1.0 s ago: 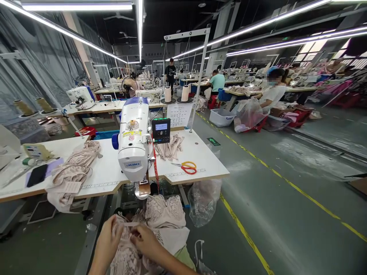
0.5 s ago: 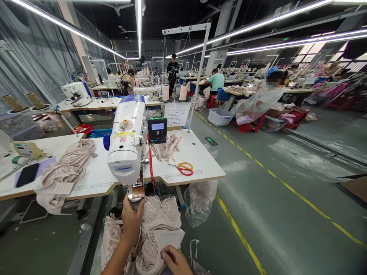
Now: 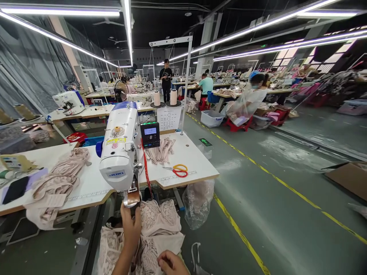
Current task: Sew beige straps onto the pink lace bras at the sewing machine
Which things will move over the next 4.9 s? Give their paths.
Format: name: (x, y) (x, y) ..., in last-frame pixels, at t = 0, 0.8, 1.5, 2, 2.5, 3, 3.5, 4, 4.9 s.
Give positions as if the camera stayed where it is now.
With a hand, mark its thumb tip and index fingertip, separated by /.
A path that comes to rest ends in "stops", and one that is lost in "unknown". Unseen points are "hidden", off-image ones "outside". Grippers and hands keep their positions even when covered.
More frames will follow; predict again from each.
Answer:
metal bobbin case: hidden hidden (132, 242) (137, 233) hidden hidden hidden hidden hidden
purple bobbin: hidden hidden hidden (142, 232) (154, 157) (123, 123) (115, 130) (118, 132) (121, 130)
orange bobbin: (118, 130) (118, 130) (118, 130) (118, 130) hidden hidden hidden hidden (101, 118)
left hand: (136, 206)/(130, 197) (132, 208)/(134, 208) (139, 239)/(139, 230) (139, 235)/(140, 230) unknown
right hand: (157, 258)/(157, 262) (149, 253)/(149, 253) (136, 229)/(137, 228) (145, 225)/(144, 230) (155, 158)/(154, 156) (120, 124)/(121, 124) (111, 128)/(112, 132) (119, 129)/(120, 130) (115, 126)/(120, 128)

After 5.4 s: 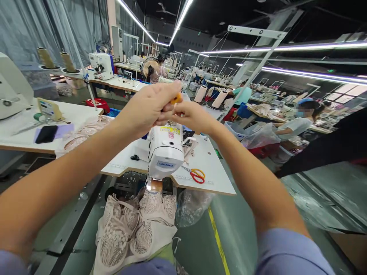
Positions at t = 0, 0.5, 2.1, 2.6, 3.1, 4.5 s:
orange bobbin: (177, 99) (175, 104) (142, 115) hidden hidden hidden
left hand: (179, 83)/(175, 100) (172, 97)/(168, 106) (160, 113)/(155, 120) unknown

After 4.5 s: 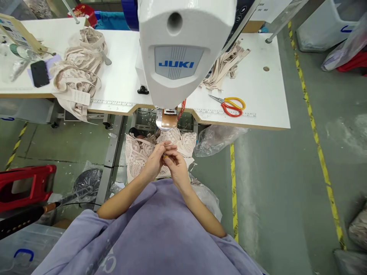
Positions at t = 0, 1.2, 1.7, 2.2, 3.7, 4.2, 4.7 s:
left hand: (166, 149)/(170, 145) (166, 159)/(164, 160) (150, 159)/(156, 148) (173, 165)/(178, 146) (170, 163)/(170, 154) (169, 159)/(169, 156) (169, 158)/(170, 156)
right hand: (166, 157)/(167, 154) (177, 122)/(172, 128) unknown

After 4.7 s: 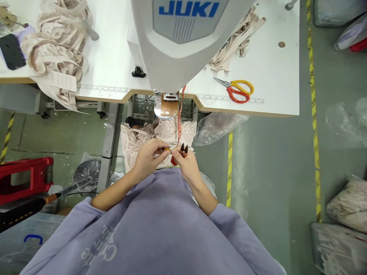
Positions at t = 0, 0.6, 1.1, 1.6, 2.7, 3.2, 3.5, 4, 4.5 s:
pink lace bra with beige straps: (134, 144) (134, 144) (134, 144) (134, 144) (134, 144) (134, 153) (132, 154) (133, 156) (155, 165)
thread snips on a red cord: (183, 150) (184, 149) (185, 144) (174, 121) (220, 145) hidden hidden hidden hidden
left hand: (169, 151)/(169, 148) (170, 155)/(171, 151) (169, 143)/(166, 143) (166, 117)/(158, 114) (160, 105)/(154, 103) (127, 145)/(123, 148) (136, 144)/(128, 149) (121, 147)/(119, 156) (157, 136)/(148, 150)
right hand: (172, 150)/(172, 155) (172, 149)/(171, 150) (176, 145)/(172, 138) (164, 117)/(168, 123) (215, 134)/(221, 140) (231, 122)/(237, 119) (244, 11)/outside outside (192, 100)/(183, 108)

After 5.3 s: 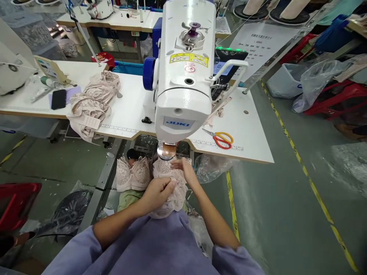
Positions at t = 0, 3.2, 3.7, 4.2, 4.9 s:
pink lace bra with beige straps: (169, 189) (172, 151) (175, 152) (175, 153) (172, 184)
left hand: (175, 181)/(166, 192) (160, 153)/(164, 151) (163, 154)/(167, 151) (161, 153)/(156, 154) (174, 179)/(171, 185)

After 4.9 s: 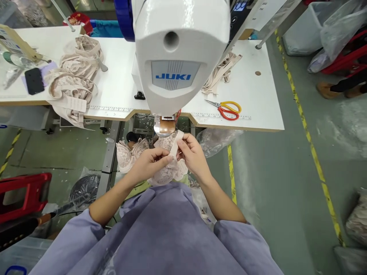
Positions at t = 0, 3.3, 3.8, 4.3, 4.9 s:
pink lace bra with beige straps: (169, 162) (161, 139) (158, 140) (164, 142) (168, 153)
left hand: (173, 157)/(171, 163) (149, 128)/(155, 125) (147, 126)/(153, 124) (151, 126)/(154, 129) (160, 139)/(150, 144)

